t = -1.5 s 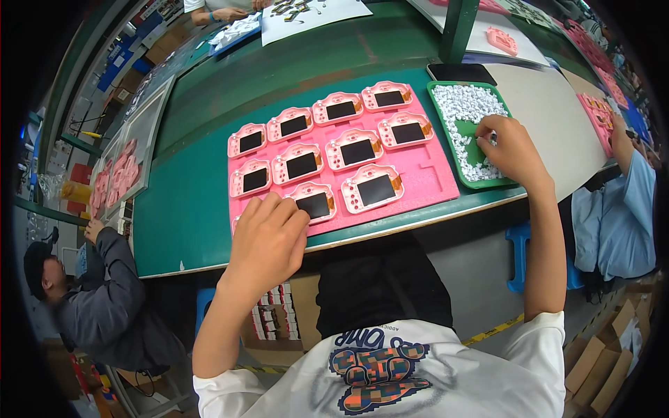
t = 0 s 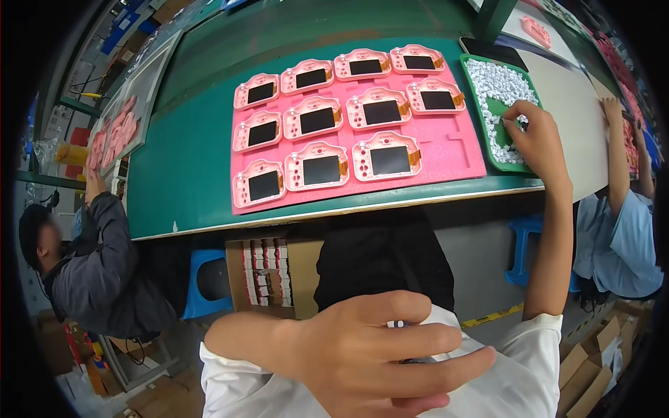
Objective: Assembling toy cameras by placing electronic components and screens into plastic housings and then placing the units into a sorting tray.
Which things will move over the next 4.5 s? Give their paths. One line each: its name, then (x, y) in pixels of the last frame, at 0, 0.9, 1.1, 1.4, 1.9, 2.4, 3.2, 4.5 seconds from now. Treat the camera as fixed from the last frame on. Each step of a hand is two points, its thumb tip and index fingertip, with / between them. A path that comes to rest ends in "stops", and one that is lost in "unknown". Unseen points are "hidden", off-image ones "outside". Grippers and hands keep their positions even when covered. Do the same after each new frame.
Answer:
left hand: (441, 391)/(484, 345) (232, 201)/(215, 185) (197, 163)/(184, 154) (215, 155)/(205, 148) (217, 154)/(208, 148) (216, 154)/(207, 149) (216, 156)/(205, 150) (212, 162)/(200, 153)

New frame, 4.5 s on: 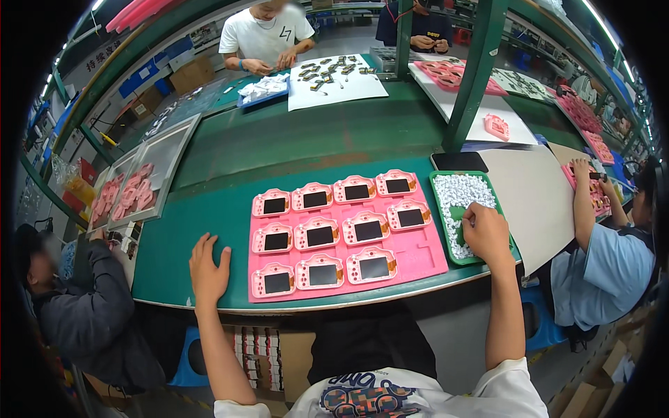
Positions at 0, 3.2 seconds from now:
right hand: (470, 223)/(471, 223) (446, 243)/(442, 242)

